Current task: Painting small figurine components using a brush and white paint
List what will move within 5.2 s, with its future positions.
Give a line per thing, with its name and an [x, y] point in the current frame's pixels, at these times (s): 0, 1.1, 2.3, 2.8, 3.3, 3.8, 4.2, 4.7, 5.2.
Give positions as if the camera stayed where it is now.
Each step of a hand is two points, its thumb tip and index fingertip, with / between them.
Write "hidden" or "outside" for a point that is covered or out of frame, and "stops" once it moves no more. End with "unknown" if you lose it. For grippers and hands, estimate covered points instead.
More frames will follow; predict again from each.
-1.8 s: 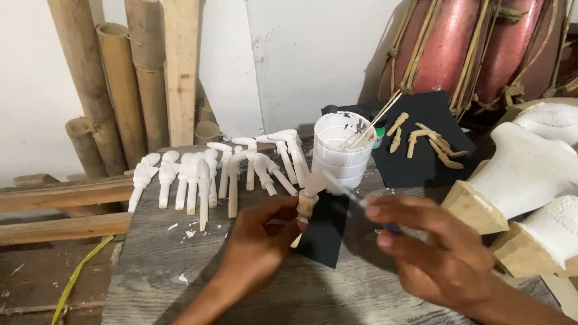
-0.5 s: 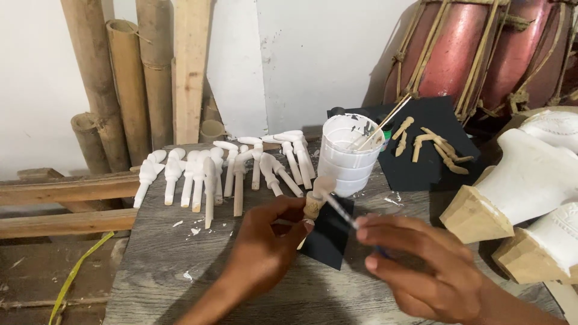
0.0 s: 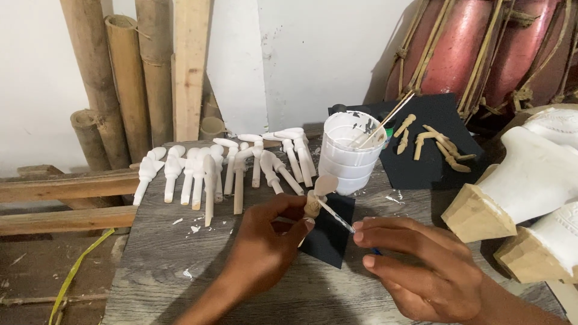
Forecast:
thin blue-handled paintbrush: [352, 230] [377, 225] [363, 237] [379, 222] [372, 220] [371, 227] [382, 218] [351, 236] [352, 236]
left hand: [311, 221]/[317, 208] [315, 223]/[300, 210] [299, 218]/[292, 212] [293, 212]/[290, 212] [294, 213]/[294, 211] [294, 208]/[292, 213] stops
right hand: [375, 265]/[372, 260] [422, 267]/[416, 257] [400, 267]/[392, 273] [400, 271]/[391, 256] [393, 262]/[391, 254] [394, 277]/[396, 268] [401, 260]/[396, 250] [373, 278]/[365, 269] [369, 279]/[365, 267]

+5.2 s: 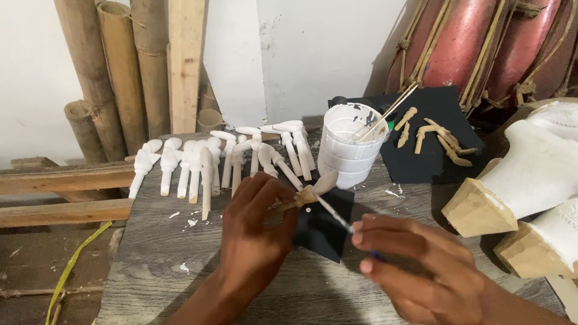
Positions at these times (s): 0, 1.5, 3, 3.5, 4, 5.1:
thin blue-handled paintbrush: [350, 230] [363, 217] [353, 228] [366, 217] [383, 202] [361, 214]
right hand: [367, 274]/[364, 262] [397, 252]/[392, 246] [375, 272]/[365, 264] [385, 257]/[385, 255] [407, 239]/[399, 235] [384, 257]/[379, 253]

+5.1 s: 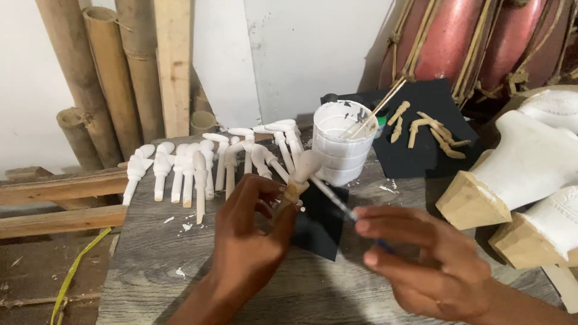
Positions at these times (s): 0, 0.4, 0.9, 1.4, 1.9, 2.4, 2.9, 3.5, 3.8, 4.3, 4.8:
carved wooden figurine hand, partly painted white: [295, 188] [295, 187] [295, 185] [298, 187] [305, 194] [305, 193] [305, 194] [306, 196] [305, 193] [267, 163] [265, 157]
thin blue-handled paintbrush: [350, 214] [355, 215] [346, 222] [351, 221] [353, 242] [357, 238] [363, 232] [379, 220] [381, 209] [403, 106] [335, 105]
left hand: [291, 203]/[283, 204] [294, 203]/[282, 200] [295, 202]/[285, 197] [298, 201]/[285, 192] [297, 201]/[293, 195] [300, 198]/[292, 193] [298, 203]/[304, 191] [302, 207]/[316, 196] [295, 208]/[306, 191] [269, 183]/[271, 160] [273, 185]/[260, 155]
right hand: [375, 257]/[369, 253] [371, 259]/[370, 256] [371, 269]/[357, 262] [386, 264]/[368, 260] [375, 295]/[376, 290] [381, 279]/[383, 279] [394, 278]/[387, 270] [421, 258]/[414, 253] [417, 237]/[416, 232] [385, 117]/[380, 103] [346, 121]/[338, 130]

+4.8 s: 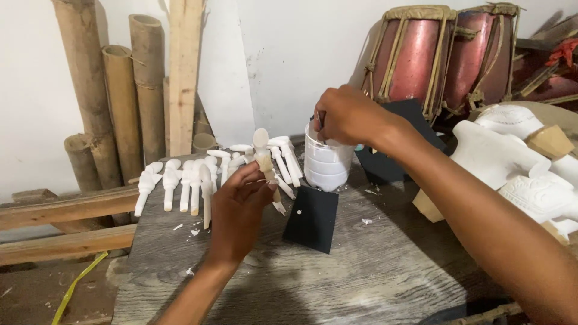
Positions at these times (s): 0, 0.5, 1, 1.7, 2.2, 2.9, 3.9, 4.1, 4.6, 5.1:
carved wooden figurine hand, partly painted white: [266, 164] [279, 169] [284, 169] [284, 170] [290, 171] [297, 178] [300, 181] [300, 181] [299, 177] [294, 177]
thin blue-handled paintbrush: [321, 120] [360, 108] [334, 127] [378, 115] [398, 118] [401, 133] [361, 184] [362, 181] [356, 176] [349, 187]
left hand: [273, 186]/[261, 163] [283, 192]/[278, 170] [288, 194]/[278, 171] [290, 193]/[283, 176] [293, 195]/[286, 183] [297, 199]/[296, 192] [300, 201]/[301, 193] [300, 202]/[299, 195] [297, 202]/[292, 194] [296, 197]/[291, 189]
right hand: [330, 132]/[325, 140] [369, 101]/[376, 95] [337, 136]/[330, 141] [373, 116]/[381, 98] [395, 115]/[411, 115] [397, 131]/[419, 132] [361, 195]/[373, 191] [359, 190]/[375, 189] [372, 204]/[377, 194] [353, 197]/[366, 208]

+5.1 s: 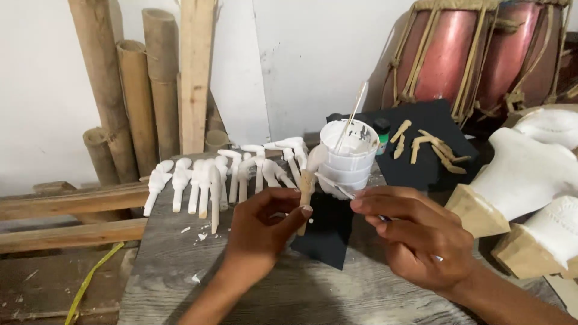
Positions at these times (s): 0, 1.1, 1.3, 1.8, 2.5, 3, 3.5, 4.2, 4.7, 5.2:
thin blue-handled paintbrush: [370, 208] [365, 210] [365, 222] [365, 216] [371, 213] [363, 229] [376, 214] [373, 219] [365, 229] [353, 222]
right hand: [374, 220]/[390, 235] [369, 227]/[377, 230] [371, 234]/[380, 238] [372, 232]/[376, 236] [378, 233]/[380, 236] [366, 242]/[373, 248] [379, 232]/[382, 234] [375, 237]/[381, 239] [365, 248]/[370, 247] [364, 253]/[361, 246]

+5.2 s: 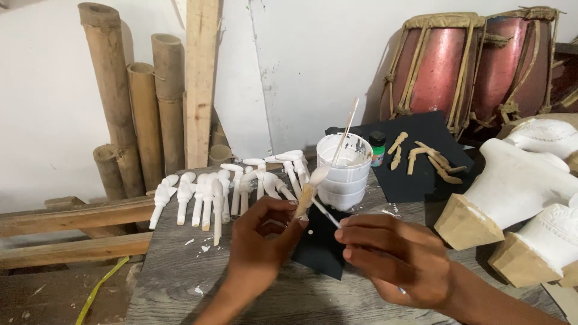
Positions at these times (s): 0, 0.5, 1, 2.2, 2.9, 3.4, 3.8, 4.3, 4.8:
thin blue-handled paintbrush: [343, 229] [342, 238] [351, 232] [349, 227] [355, 222] [355, 227] [347, 234] [346, 235] [354, 227]
right hand: [354, 260]/[350, 252] [347, 264]/[342, 260] [356, 256]/[349, 256] [364, 246]/[363, 245] [375, 239]/[366, 236] [365, 244]/[362, 244] [358, 256]/[351, 256] [349, 258]/[351, 256] [368, 244]/[356, 246]

